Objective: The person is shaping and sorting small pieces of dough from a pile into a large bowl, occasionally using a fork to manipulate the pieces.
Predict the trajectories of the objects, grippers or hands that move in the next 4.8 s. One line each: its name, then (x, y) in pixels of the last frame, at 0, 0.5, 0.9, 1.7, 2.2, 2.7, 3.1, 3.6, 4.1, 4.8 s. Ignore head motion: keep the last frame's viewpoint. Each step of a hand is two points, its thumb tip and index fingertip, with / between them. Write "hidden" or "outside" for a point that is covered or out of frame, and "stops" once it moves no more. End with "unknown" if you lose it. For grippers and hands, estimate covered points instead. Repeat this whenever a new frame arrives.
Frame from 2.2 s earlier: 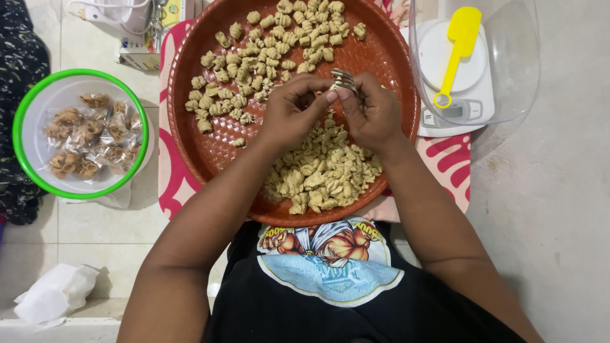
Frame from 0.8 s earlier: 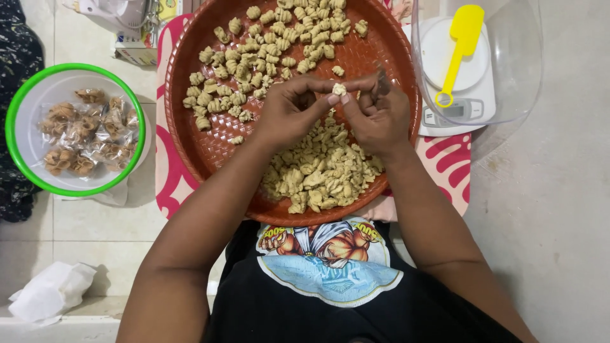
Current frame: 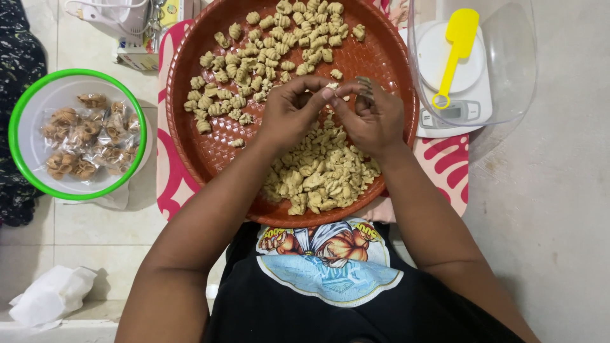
metal fork: (366, 90) (380, 95) (381, 105) (380, 84) (379, 98) (376, 77) (362, 73) (366, 70) (367, 69) (363, 72)
right hand: (334, 96)/(339, 88) (347, 90)/(341, 84) (340, 97)/(341, 90) (344, 91)/(338, 79) (345, 88)/(341, 80) (333, 93)/(337, 86) (337, 94)/(335, 91) (344, 91)/(342, 85) (338, 96)/(337, 95) (340, 89)/(341, 84)

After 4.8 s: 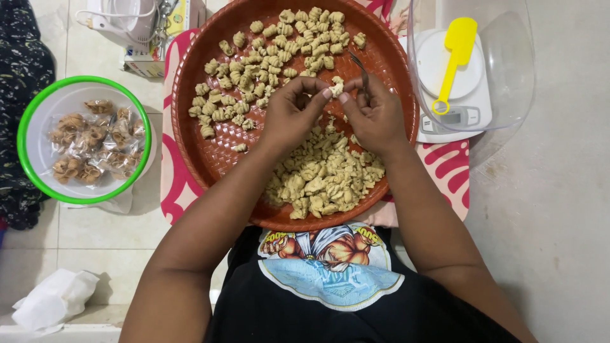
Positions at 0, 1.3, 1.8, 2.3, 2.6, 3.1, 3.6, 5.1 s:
metal fork: (364, 79) (364, 82) (351, 88) (344, 82) (342, 84) (374, 85) (367, 76) (333, 96)
small dough piece: (336, 90) (335, 93) (337, 89) (331, 89) (331, 93) (335, 107) (342, 108) (325, 94)
left hand: (325, 95)/(325, 91) (322, 93)/(330, 90) (328, 96)/(330, 95) (325, 96)/(326, 87) (322, 98)/(327, 91) (327, 109)/(332, 101) (336, 113)/(340, 97) (327, 100)/(328, 92)
right hand: (342, 95)/(343, 90) (344, 96)/(341, 85) (348, 94)/(346, 96) (335, 96)/(340, 92) (336, 99)/(336, 94) (342, 105)/(339, 104) (348, 107)/(350, 120) (349, 104)/(329, 104)

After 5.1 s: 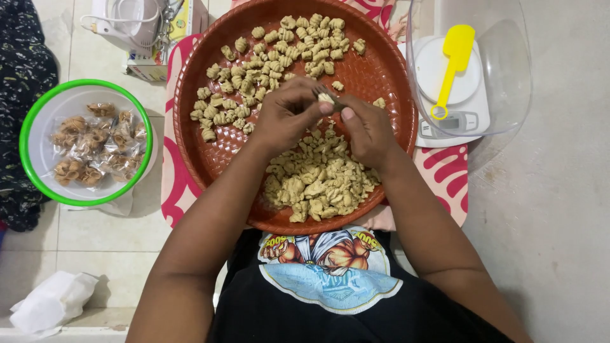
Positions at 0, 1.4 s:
small dough piece: (326, 99) (340, 111)
left hand: (328, 105)/(329, 96) (332, 109)/(340, 121)
right hand: (349, 108)/(329, 109) (340, 116)/(343, 137)

